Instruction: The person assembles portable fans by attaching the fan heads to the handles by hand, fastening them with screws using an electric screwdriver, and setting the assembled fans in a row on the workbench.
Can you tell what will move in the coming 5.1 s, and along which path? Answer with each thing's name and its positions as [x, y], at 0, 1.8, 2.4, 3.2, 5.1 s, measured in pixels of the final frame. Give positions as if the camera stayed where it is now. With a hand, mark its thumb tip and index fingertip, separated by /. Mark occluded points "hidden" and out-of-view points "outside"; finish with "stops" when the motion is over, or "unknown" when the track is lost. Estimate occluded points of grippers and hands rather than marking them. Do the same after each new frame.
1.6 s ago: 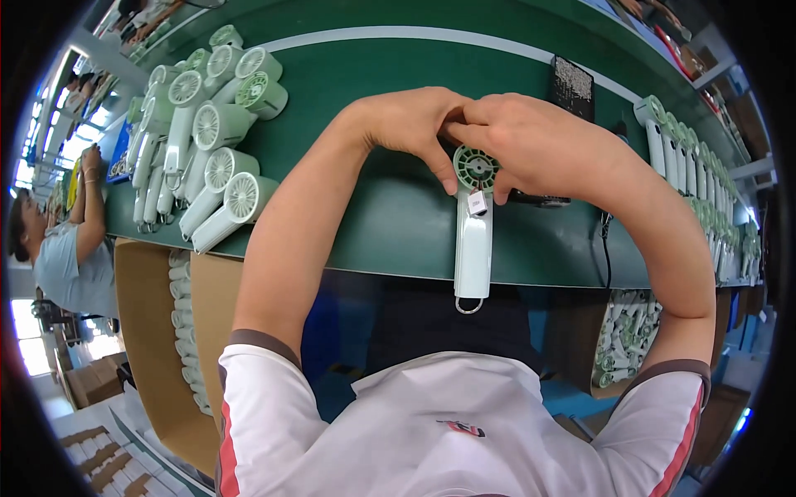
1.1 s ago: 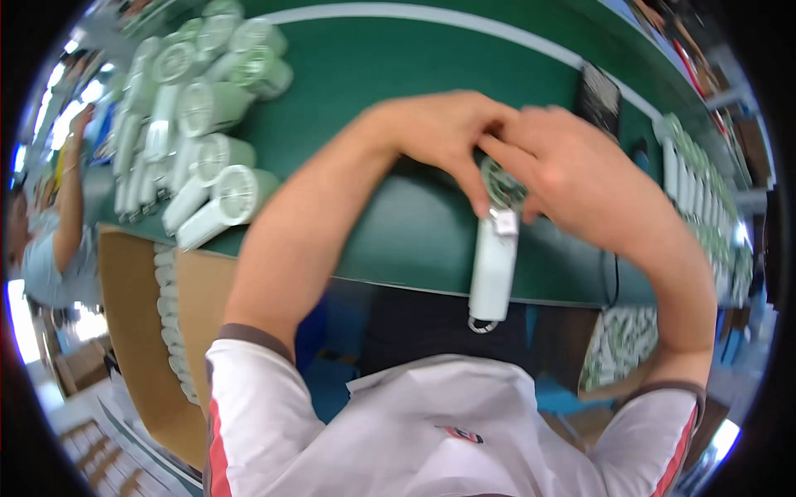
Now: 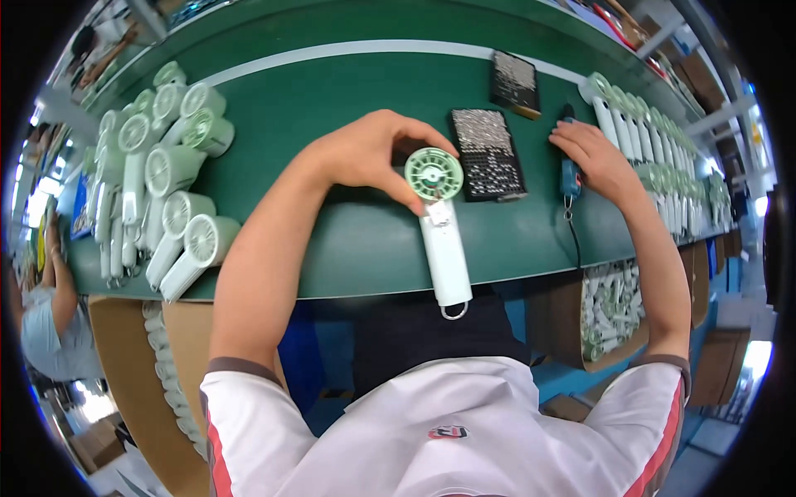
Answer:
white and green handheld fan: [442, 226] hidden [456, 228] [459, 229] [451, 224]
teal corded electric screwdriver: [570, 164] [574, 104] [579, 101] [528, 90] [598, 101]
right hand: [582, 167]/[559, 135] [608, 128]/[582, 114] [581, 93]/[536, 76] [579, 32]/[518, 30] [607, 92]/[564, 73]

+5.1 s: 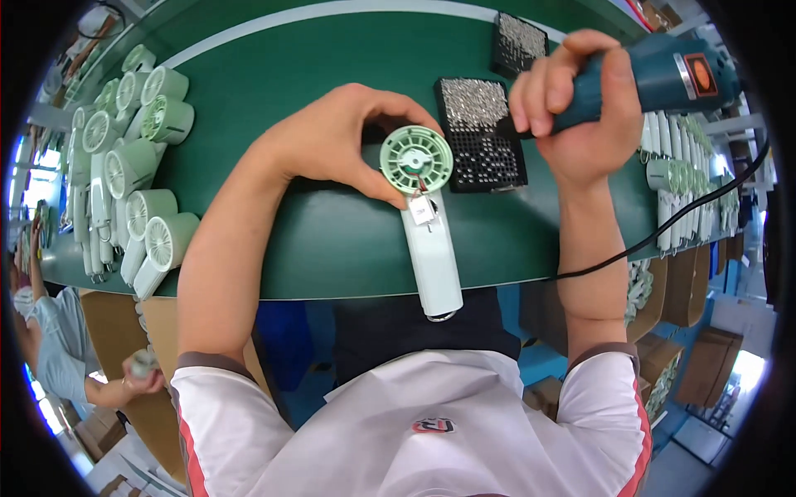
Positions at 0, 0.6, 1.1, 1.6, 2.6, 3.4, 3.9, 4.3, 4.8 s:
teal corded electric screwdriver: [622, 84] [598, 83] [596, 79] [623, 90] [516, 16] [641, 86] [612, 87] [603, 86] [596, 80]
right hand: [631, 73]/[575, 41] [580, 69]/[524, 51] [555, 74]/[510, 70] [672, 71]/[593, 21] [471, 3]/[416, 16] [659, 65]/[568, 17] [596, 70]/[541, 48] [580, 68]/[528, 51] [553, 68]/[517, 63]

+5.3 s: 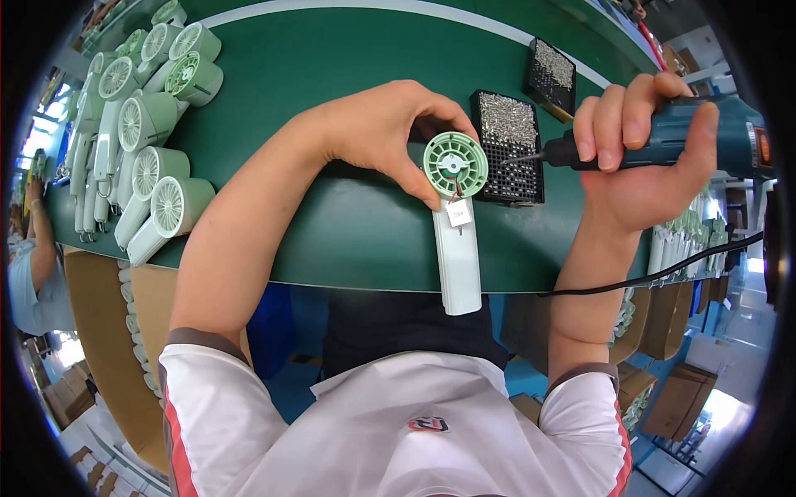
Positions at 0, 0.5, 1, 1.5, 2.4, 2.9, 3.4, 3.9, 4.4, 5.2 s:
white and green handheld fan: [456, 222] [462, 222] [462, 224] [438, 225] [426, 218] [425, 212] [356, 141] [485, 104] [507, 93] [487, 95]
teal corded electric screwdriver: [653, 137] [631, 110] [631, 107] [542, 43] [598, 137] [564, 127] [599, 121] stops
left hand: [438, 206]/[473, 150] [438, 203]/[476, 149] [430, 208]/[471, 151] [422, 198]/[458, 125] [410, 203]/[450, 149] [412, 196]/[455, 132] [373, 106]/[456, 60] [451, 88]/[442, 61] [466, 109]/[443, 35] [466, 103]/[423, 39]
right hand: [704, 113]/[660, 75] [684, 81]/[605, 34] [564, 85]/[527, 81] [481, 89]/[493, 76] [590, 125]/[604, 97] [585, 113]/[573, 81] [616, 114]/[616, 82] [542, 165]/[595, 88] [553, 132]/[574, 99] [544, 145]/[565, 90]

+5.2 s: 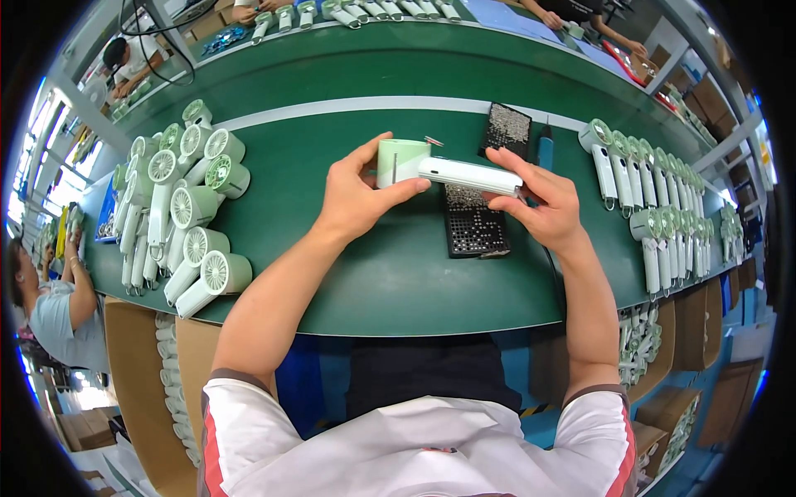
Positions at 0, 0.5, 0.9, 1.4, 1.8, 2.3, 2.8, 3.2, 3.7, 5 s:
white and green handheld fan: [445, 171] [448, 172] [446, 191] [628, 249] stops
left hand: [423, 184]/[390, 136] [422, 187]/[390, 133] [418, 202]/[399, 131] [428, 208]/[426, 145] [426, 203]/[424, 158] [428, 226]/[420, 155] [441, 245]/[427, 160] [438, 222]/[429, 150] [436, 208]/[418, 195] [214, 297]/[202, 270]
right hand: [496, 202]/[501, 149] [497, 203]/[501, 154] [482, 225]/[488, 182] [621, 280]/[636, 271] [625, 278]/[643, 270] [500, 150]/[519, 118] [482, 147]/[505, 116] [492, 151]/[517, 110] [456, 249]/[474, 157] [438, 232]/[451, 156]

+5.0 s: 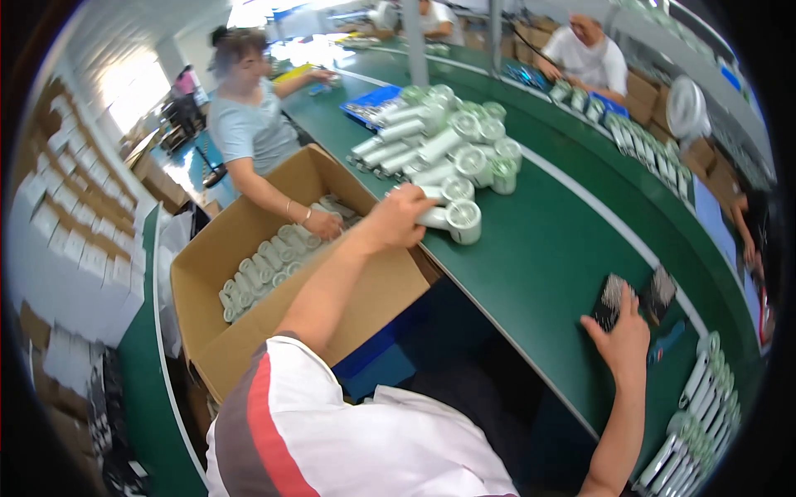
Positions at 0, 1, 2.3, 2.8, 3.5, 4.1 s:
white and green handheld fan: [442, 219] [575, 241] [581, 255] [612, 233] [602, 213] [589, 240]
left hand: [420, 227]/[434, 205] [582, 255]/[583, 261] [589, 318]/[624, 283] [630, 272]/[626, 267] [607, 220]/[602, 230] [600, 249]/[592, 257]
right hand: [588, 322]/[630, 281] [595, 314]/[628, 275] [596, 327]/[620, 303] [630, 301]/[609, 289] [614, 328]/[630, 320] [583, 378]/[588, 362]

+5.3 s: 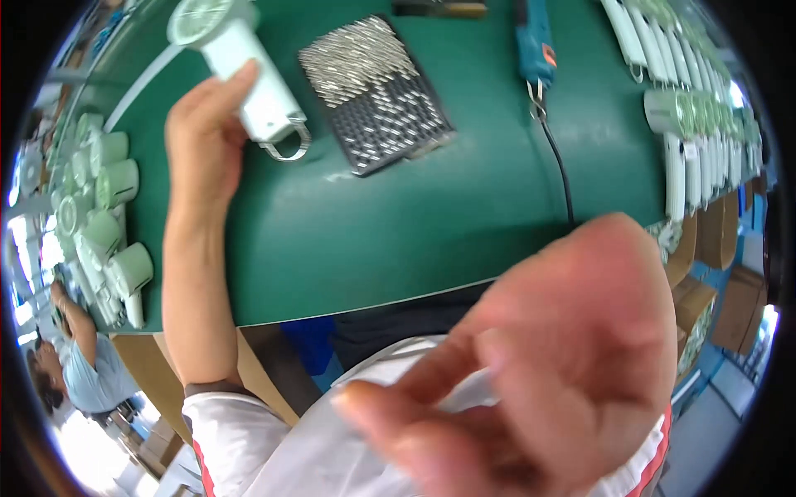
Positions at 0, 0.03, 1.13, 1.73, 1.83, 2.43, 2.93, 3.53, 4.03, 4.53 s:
teal corded electric screwdriver: [535, 35] [535, 35] [637, 7] outside outside outside outside outside outside [237, 53]
white and green handheld fan: [239, 62] [241, 66] [281, 52] [282, 65] [287, 66] [283, 71] [283, 70] [287, 69] stops
left hand: [250, 64]/[266, 77] [253, 67]/[269, 79] [307, 63]/[323, 70] [306, 72]/[321, 86] [312, 78]/[324, 92] [309, 79]/[320, 95] [312, 80]/[323, 92] [314, 81]/[325, 91] [320, 78]/[328, 91] [325, 76]/[327, 92]
right hand: [490, 194]/[492, 177] [485, 215]/[488, 199] outside unknown

